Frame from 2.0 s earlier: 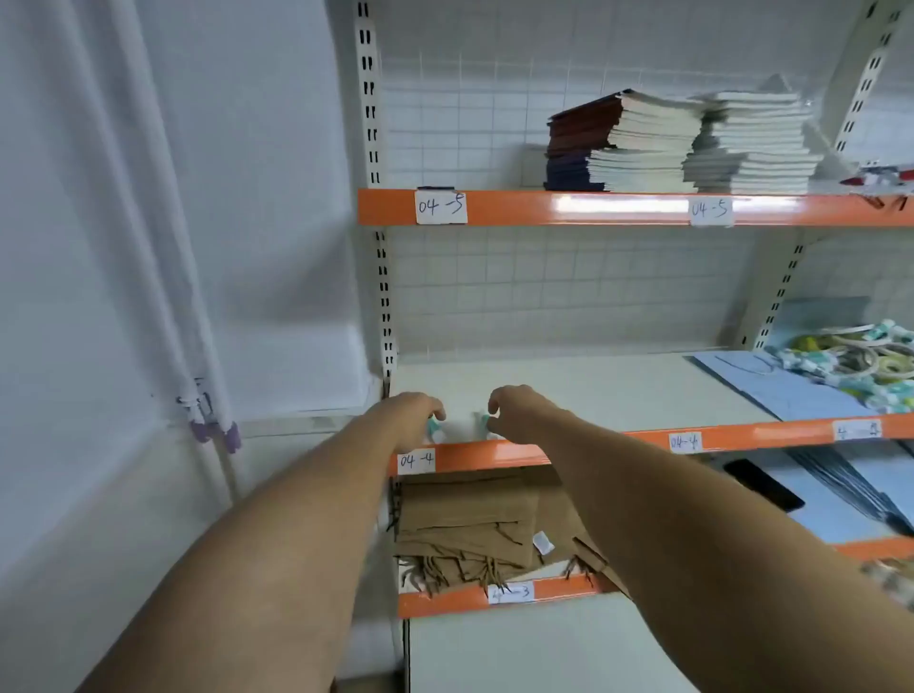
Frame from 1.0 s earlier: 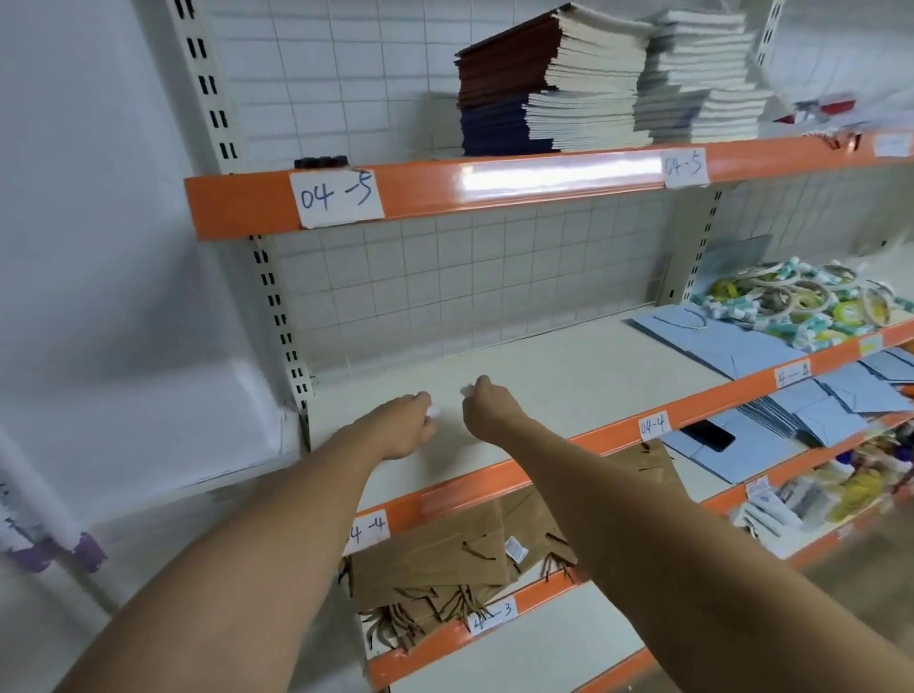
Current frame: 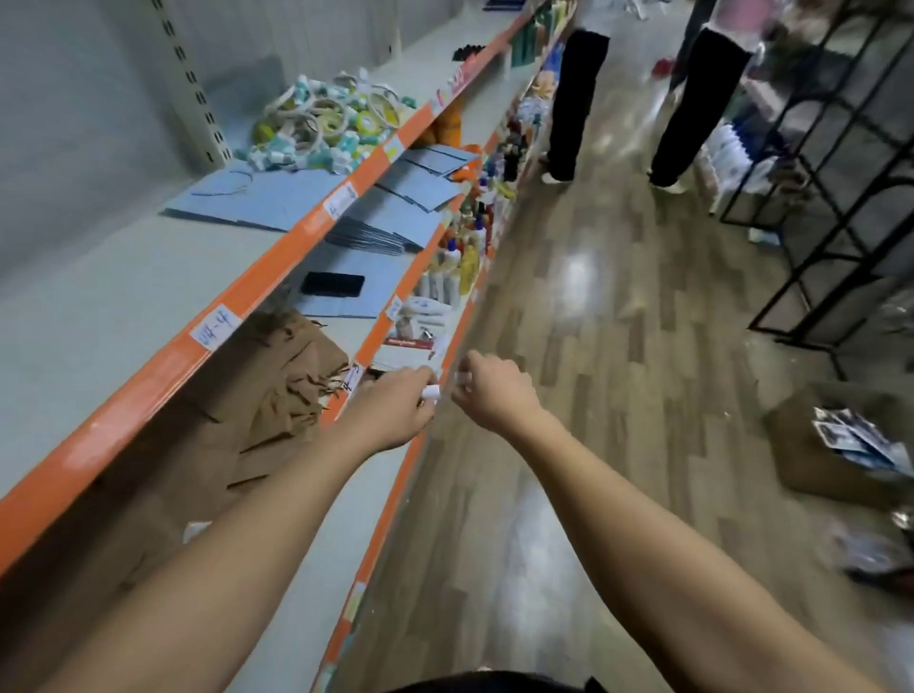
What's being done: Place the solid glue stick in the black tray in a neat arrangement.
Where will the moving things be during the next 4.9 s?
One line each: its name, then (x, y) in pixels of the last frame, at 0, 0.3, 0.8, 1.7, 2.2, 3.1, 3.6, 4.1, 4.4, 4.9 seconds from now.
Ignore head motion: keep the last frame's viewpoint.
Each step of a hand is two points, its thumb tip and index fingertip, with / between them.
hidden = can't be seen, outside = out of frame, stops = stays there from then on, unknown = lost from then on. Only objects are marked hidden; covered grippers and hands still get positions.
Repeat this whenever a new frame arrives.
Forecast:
green and white glue stick: (428, 393) (488, 417) (494, 372) (495, 271) (533, 220) (553, 147) (568, 122) (570, 102) (557, 80) (526, 78)
green and white glue stick: (464, 379) (535, 413) (537, 372) (534, 269) (567, 211) (578, 146) (590, 118) (591, 101) (575, 75) (539, 71)
left hand: (431, 396)/(431, 393) (490, 419)/(492, 411) (497, 374)/(502, 370) (497, 271)/(503, 270) (536, 220)/(540, 220) (555, 147)/(558, 147) (570, 121)/(573, 122) (572, 102)/(574, 102) (558, 80)/(560, 79) (529, 77)/(528, 76)
right hand: (459, 381)/(467, 370) (527, 418)/(532, 410) (530, 375)/(533, 371) (528, 270)/(531, 269) (564, 213)/(564, 211) (574, 147)/(575, 146) (588, 119)/(589, 120) (588, 102)/(588, 102) (572, 76)/(573, 75) (538, 72)/(535, 71)

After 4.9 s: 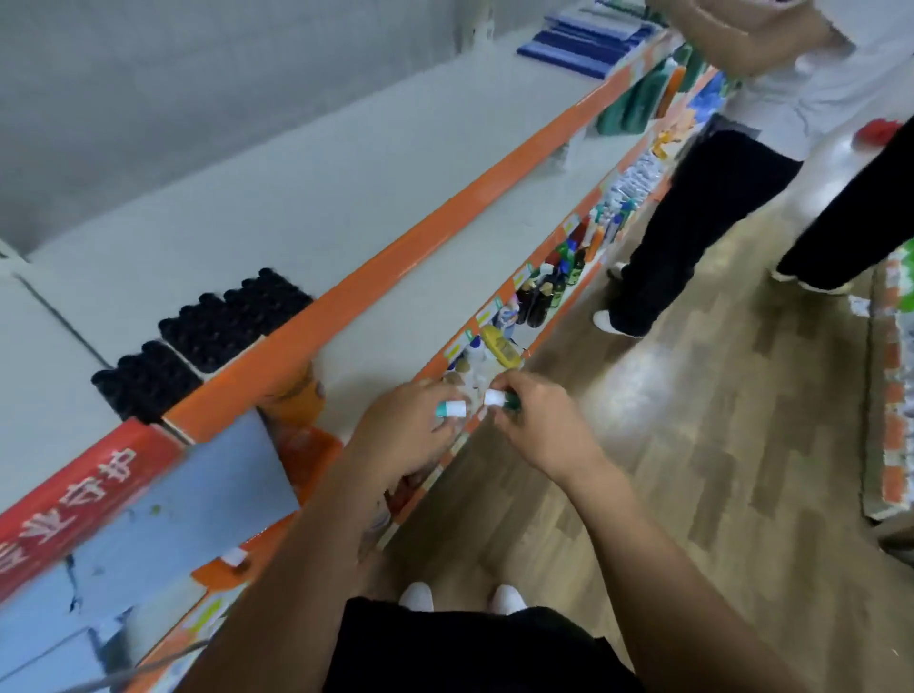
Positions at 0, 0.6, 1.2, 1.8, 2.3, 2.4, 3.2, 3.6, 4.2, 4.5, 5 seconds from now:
green and white glue stick: (450, 410) (290, 482) (123, 384) (133, 380) (149, 392) (146, 395) (158, 397) (148, 381) (69, 356) (34, 286) (87, 323)
green and white glue stick: (501, 399) (332, 423) (196, 334) (142, 310) (96, 289) (92, 292) (107, 319) (108, 307) (120, 314) stops
left hand: (458, 417)/(465, 398) (307, 488)/(298, 451) (127, 389)/(129, 358) (147, 368)/(134, 343) (116, 357)/(127, 340) (117, 361)/(128, 340) (127, 360)/(128, 347) (116, 345)/(126, 340) (81, 355)/(66, 338) (52, 288)/(21, 280) (98, 322)/(61, 314)
right hand: (494, 409)/(492, 390) (328, 442)/(310, 426) (174, 349)/(156, 329) (123, 321)/(82, 313) (76, 292)/(40, 283) (64, 287)/(30, 266) (79, 318)/(57, 299) (81, 305)/(55, 264) (155, 357)/(138, 349) stops

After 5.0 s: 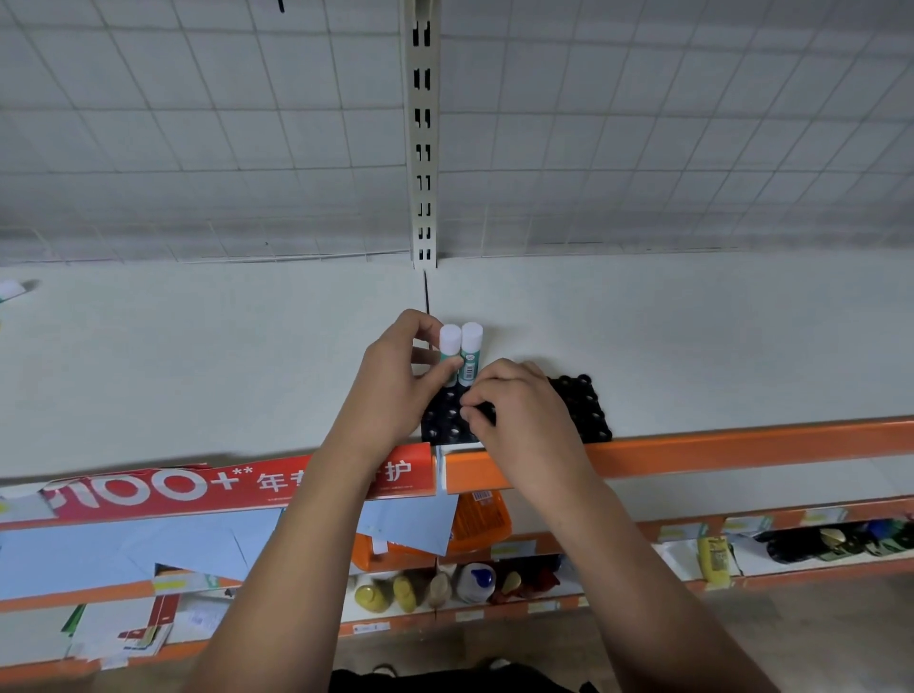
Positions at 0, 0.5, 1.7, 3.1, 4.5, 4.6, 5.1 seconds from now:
green and white glue stick: hidden outside outside (249, 394) (452, 383) (446, 384) (419, 349)
green and white glue stick: hidden hidden outside (214, 402) (420, 437) stops
left hand: (458, 357)/(443, 339) (409, 381)/(391, 349) outside (205, 411)/(221, 386) (432, 402)/(430, 383) (434, 399)/(437, 376) (432, 370)/(420, 358)
right hand: (466, 401)/(460, 391) (437, 412)/(431, 412) outside (273, 399)/(263, 372) (436, 397)/(443, 342) (430, 394)/(445, 336) (467, 400)/(452, 386)

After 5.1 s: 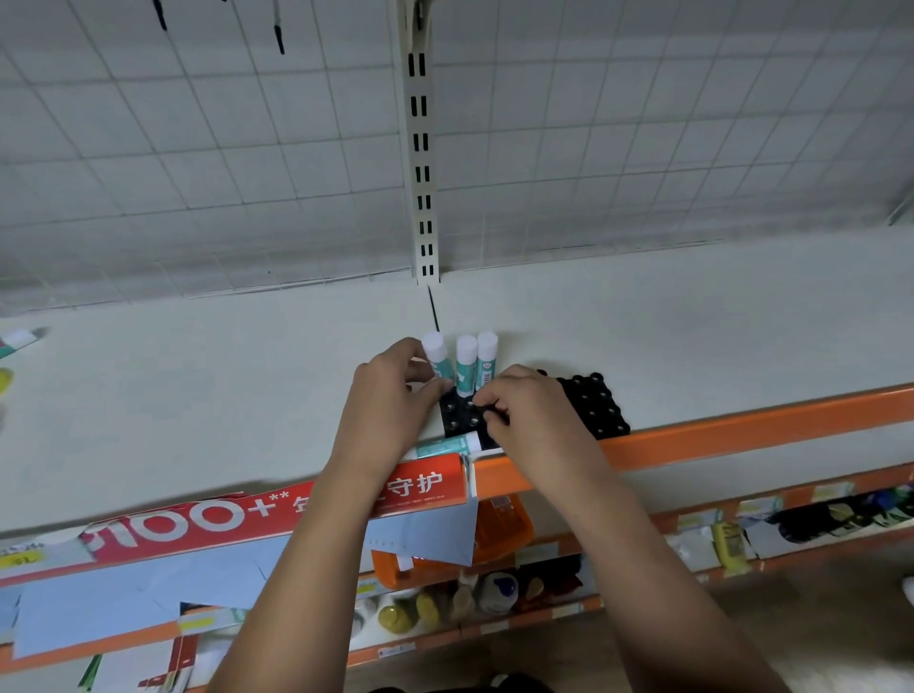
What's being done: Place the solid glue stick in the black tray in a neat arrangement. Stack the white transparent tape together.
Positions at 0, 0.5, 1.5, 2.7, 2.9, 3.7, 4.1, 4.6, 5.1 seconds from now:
green and white glue stick: (447, 447) (447, 447) (471, 434) (489, 376) stops
left hand: (451, 382)/(441, 370) (449, 388)/(436, 382) (462, 433)/(468, 418) (467, 420)/(472, 413) (468, 418)/(471, 413) (52, 506)/(48, 498) outside outside outside
right hand: (488, 407)/(471, 395) (491, 409)/(484, 419) (484, 438)/(461, 411) (489, 400)/(497, 391) (490, 396)/(498, 391) (123, 492)/(100, 464) outside outside outside

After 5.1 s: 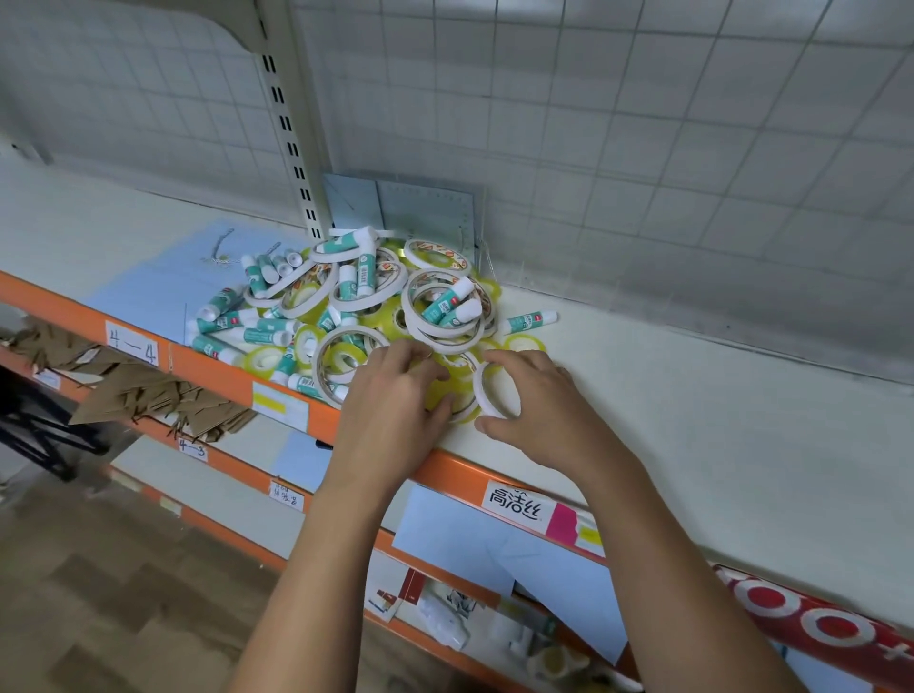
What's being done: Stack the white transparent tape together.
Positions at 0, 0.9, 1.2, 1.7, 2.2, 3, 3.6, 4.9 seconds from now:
white tape roll: (507, 389) (603, 413) (734, 466) (759, 491) (782, 498) (761, 492) (745, 483) (745, 483)
white tape roll: (444, 386) (506, 413) (606, 440) (665, 445) (772, 487) (755, 482) (748, 477) (748, 477)
left hand: (445, 396)/(439, 377) (540, 456)/(498, 386) (636, 491)/(601, 415) (706, 498)/(664, 421) (813, 553)/(779, 456) (765, 541)/(713, 447) (667, 479)/(620, 425) (368, 375)/(331, 331)
right hand: (476, 421)/(486, 349) (560, 448)/(580, 365) (674, 488)/(712, 408) (699, 522)/(736, 421) (836, 520)/(830, 463) (766, 544)/(774, 489) (699, 459)/(703, 404) (327, 289)/(352, 252)

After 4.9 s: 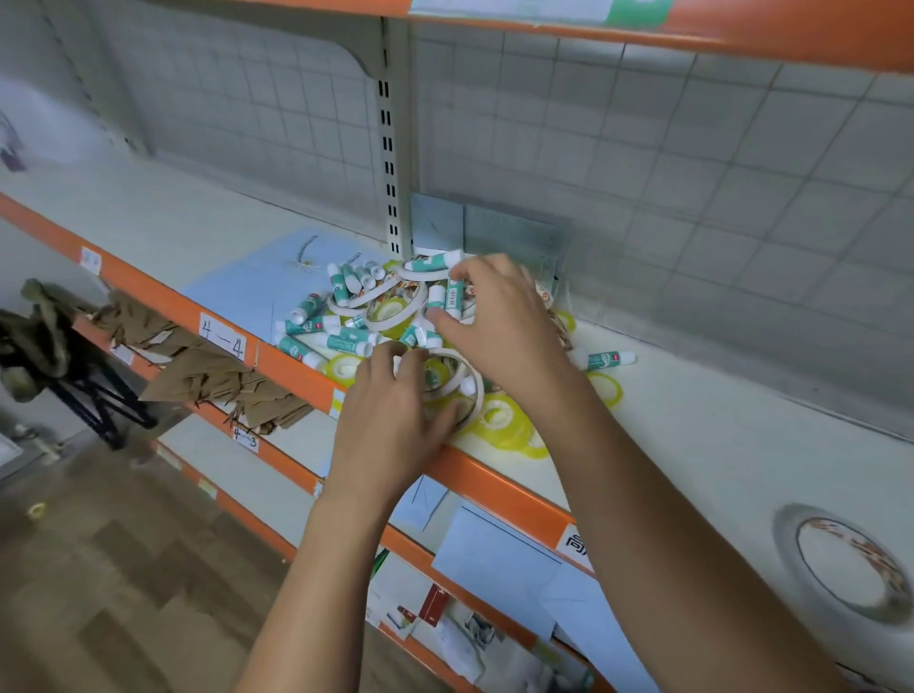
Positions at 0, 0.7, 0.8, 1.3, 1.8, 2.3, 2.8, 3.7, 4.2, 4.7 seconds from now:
white tape roll: (847, 569) (847, 569) (847, 569) (847, 569) (847, 569) (847, 569) (847, 569) (847, 569) (865, 571) (866, 584)
white tape roll: (851, 563) (851, 563) (851, 563) (851, 563) (851, 563) (851, 563) (851, 563) (851, 563) (871, 565) (871, 580)
white tape roll: (443, 389) (450, 389) (451, 390) (456, 396) (452, 409) (452, 429) (572, 444) (808, 505) (825, 535) (834, 552)
white tape roll: (451, 303) (466, 296) (472, 297) (477, 294) (489, 331) (480, 342) (629, 392) (831, 538) (807, 540) (804, 550)
left hand: (456, 399)/(422, 350) (475, 422)/(437, 340) (475, 421)/(441, 337) (481, 428)/(455, 354) (482, 444)/(453, 371) (481, 464)/(452, 385) (606, 498)/(593, 407) (874, 580)/(857, 479) (875, 631)/(817, 483) (871, 631)/(814, 521)
right hand: (429, 310)/(454, 276) (434, 318)/(466, 264) (439, 315)/(471, 259) (446, 307)/(472, 258) (460, 349)/(490, 296) (450, 365)/(478, 311) (616, 421)/(648, 361) (870, 605)/(881, 510) (889, 649)/(889, 567) (883, 651)/(884, 576)

